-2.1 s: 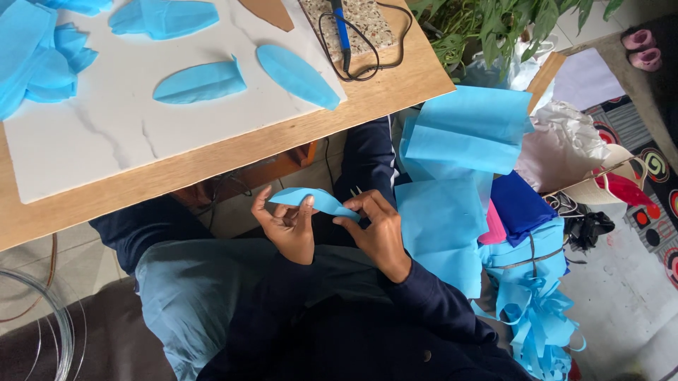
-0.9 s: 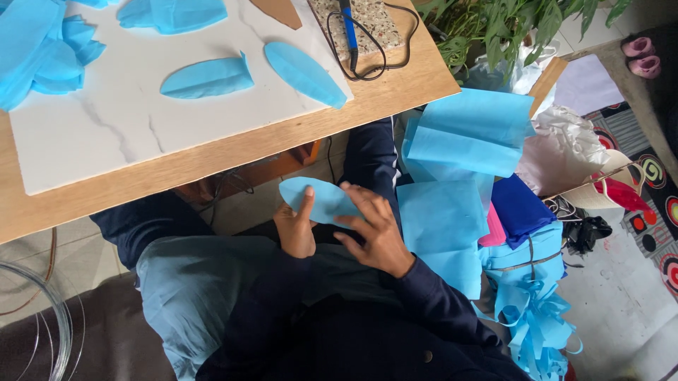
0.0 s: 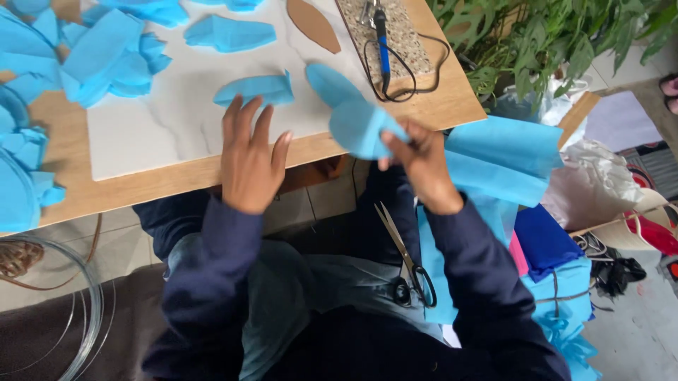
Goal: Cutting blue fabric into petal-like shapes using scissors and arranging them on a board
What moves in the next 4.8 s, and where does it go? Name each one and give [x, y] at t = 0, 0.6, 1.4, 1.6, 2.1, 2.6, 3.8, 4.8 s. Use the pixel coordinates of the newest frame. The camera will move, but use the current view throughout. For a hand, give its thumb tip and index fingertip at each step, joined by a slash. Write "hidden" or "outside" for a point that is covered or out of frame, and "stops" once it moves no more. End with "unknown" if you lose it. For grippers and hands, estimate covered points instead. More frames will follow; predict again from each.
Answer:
blue fabric petal: [366, 130] [200, 90] [233, 99] [235, 99] [235, 101] [234, 100] [226, 93] [225, 95]
left hand: [288, 130]/[271, 108] [284, 137]/[259, 107] [261, 132]/[234, 110] [271, 127]/[255, 98] [282, 132]/[274, 107] [282, 131]/[269, 105] [190, 123]/[161, 77] [195, 125]/[185, 98]
right hand: [384, 133]/[380, 135] [209, 76]/[217, 71] [265, 94]/[273, 82] [264, 94]/[273, 81] [277, 91]/[286, 86] [284, 85]/[283, 81] [276, 83]/[274, 85] [261, 87]/[267, 86]

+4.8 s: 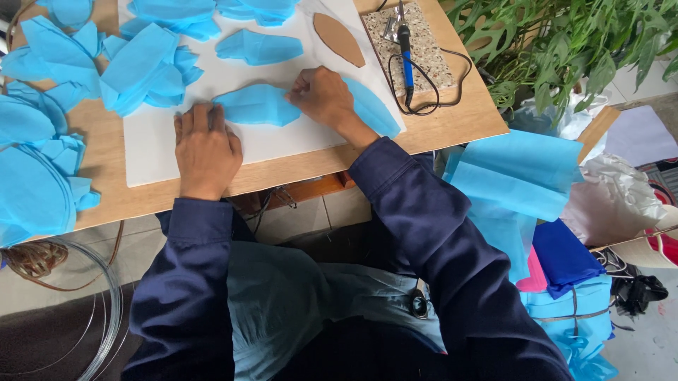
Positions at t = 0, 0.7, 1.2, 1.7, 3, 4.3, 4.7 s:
blue fabric petal: [255, 105] [257, 104] [262, 109] [337, 157] [259, 44] [253, 50] [253, 50]
black-handled scissors: [417, 297] [417, 297] [417, 297] [417, 297] [417, 297] [417, 297] [436, 266]
left hand: [227, 133]/[218, 107] [228, 132]/[218, 109] [255, 114]/[216, 68] [233, 99]/[235, 86] [253, 72]/[250, 55] [390, 264]/[390, 253] [372, 283]/[371, 276]
right hand: [290, 98]/[296, 96] [280, 104]/[295, 103] [282, 100]/[282, 92] [375, 148]/[367, 138] [285, 43]/[285, 36] [492, 289]/[496, 274] [424, 298]/[434, 284]

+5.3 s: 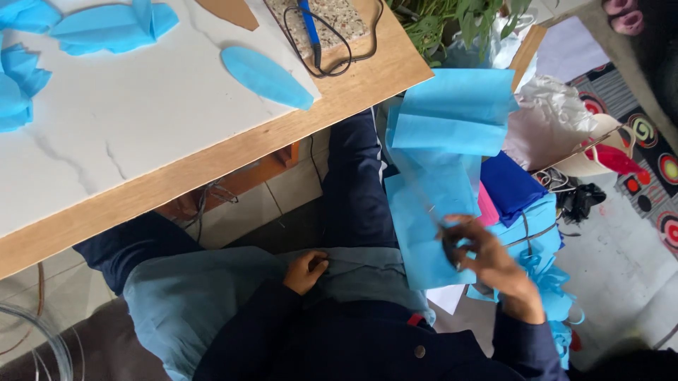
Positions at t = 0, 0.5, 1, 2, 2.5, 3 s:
black-handled scissors: [443, 226] [386, 43] [367, 29] [378, 65] stops
light blue fabric sheet: [426, 228] [426, 228] [426, 228] [426, 228] [426, 228] [463, 203]
right hand: [447, 258]/[437, 233] [386, 72]/[390, 51] [373, 52]/[387, 57] [427, 199]/[431, 180] [469, 250]/[482, 250] [439, 249]/[434, 237]

